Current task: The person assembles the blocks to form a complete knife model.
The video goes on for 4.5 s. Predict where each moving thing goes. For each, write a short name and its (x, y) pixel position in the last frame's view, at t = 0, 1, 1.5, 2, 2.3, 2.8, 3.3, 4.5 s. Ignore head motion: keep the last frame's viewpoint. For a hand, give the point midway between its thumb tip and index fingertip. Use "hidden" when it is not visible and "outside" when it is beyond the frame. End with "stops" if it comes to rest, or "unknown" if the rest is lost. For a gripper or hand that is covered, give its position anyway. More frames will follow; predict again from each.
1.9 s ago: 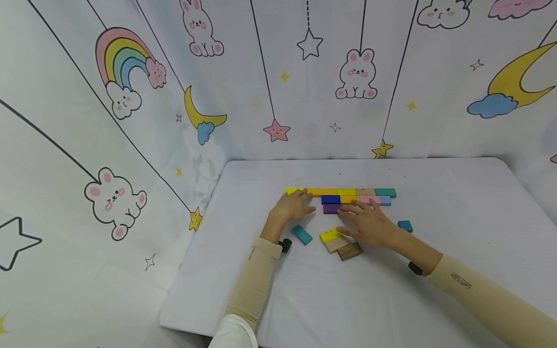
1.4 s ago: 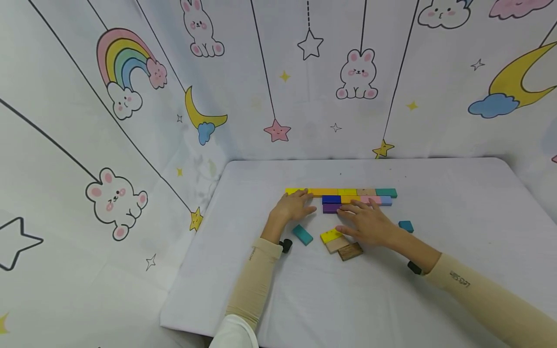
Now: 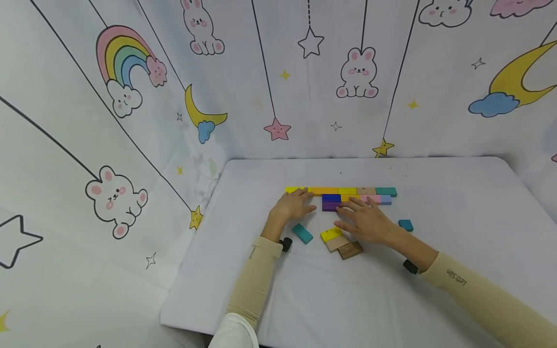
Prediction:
yellow block: (331, 234) (331, 234) (330, 234) (331, 233) (331, 232) (331, 232) (334, 229) (342, 222)
right hand: (339, 217) (336, 237) (337, 244) (339, 244) (339, 244) (339, 243) (340, 239) (348, 232)

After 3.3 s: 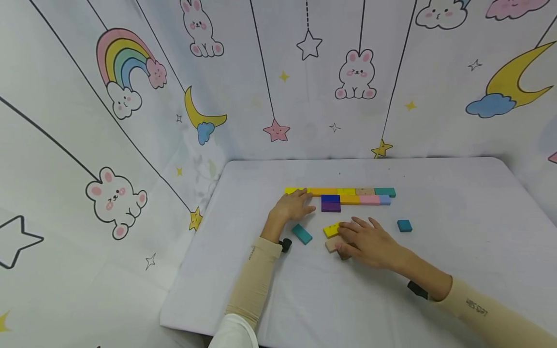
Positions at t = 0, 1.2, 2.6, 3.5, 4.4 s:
yellow block: (333, 230) (341, 223) (350, 219) (351, 214) hidden
right hand: (339, 239) (347, 232) (355, 230) (355, 225) unknown

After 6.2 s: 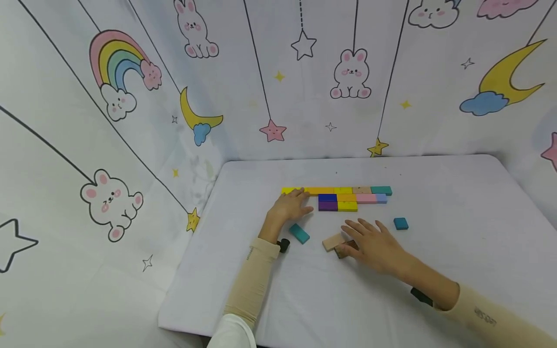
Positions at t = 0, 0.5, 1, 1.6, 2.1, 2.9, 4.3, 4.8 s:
light wooden block: (333, 242) (333, 242) (332, 242) (334, 239) (338, 236) (344, 231) (358, 223) (362, 220)
right hand: (344, 239) (341, 248) (340, 254) (341, 252) (344, 250) (349, 244) (362, 235) unknown

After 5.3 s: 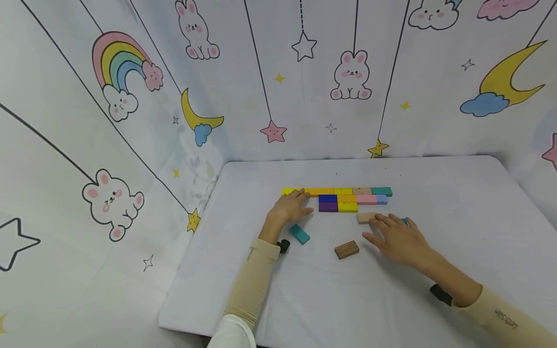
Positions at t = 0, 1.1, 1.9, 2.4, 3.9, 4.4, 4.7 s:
light wooden block: (366, 217) (368, 207) stops
dark brown wooden block: (346, 249) (346, 249) (346, 249) (346, 249) (343, 246) (338, 240) (336, 236)

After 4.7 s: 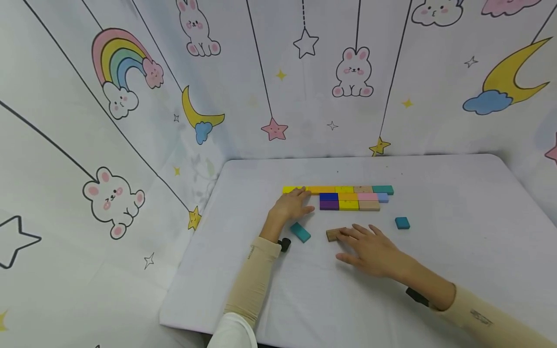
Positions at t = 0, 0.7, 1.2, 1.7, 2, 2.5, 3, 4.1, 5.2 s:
dark brown wooden block: (337, 234) (333, 225) (331, 219) (330, 215) stops
teal rectangular block: (300, 232) (300, 232) (300, 232) (300, 232) (300, 232) (300, 232) (300, 232) (303, 234) (326, 234)

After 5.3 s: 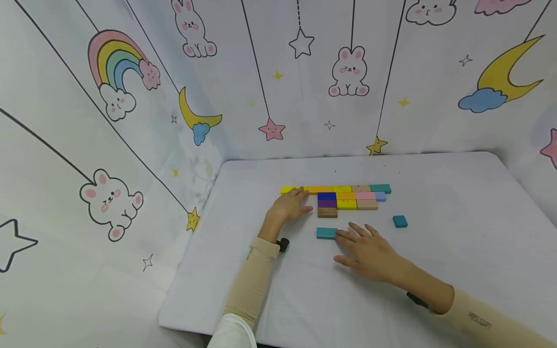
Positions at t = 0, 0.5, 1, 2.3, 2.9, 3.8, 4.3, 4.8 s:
teal rectangular block: (326, 233) (335, 231) (343, 227) (349, 218) (348, 214) stops
right hand: (338, 249) (347, 246) (354, 243) (360, 232) (358, 227) (363, 225) (381, 226) (397, 232)

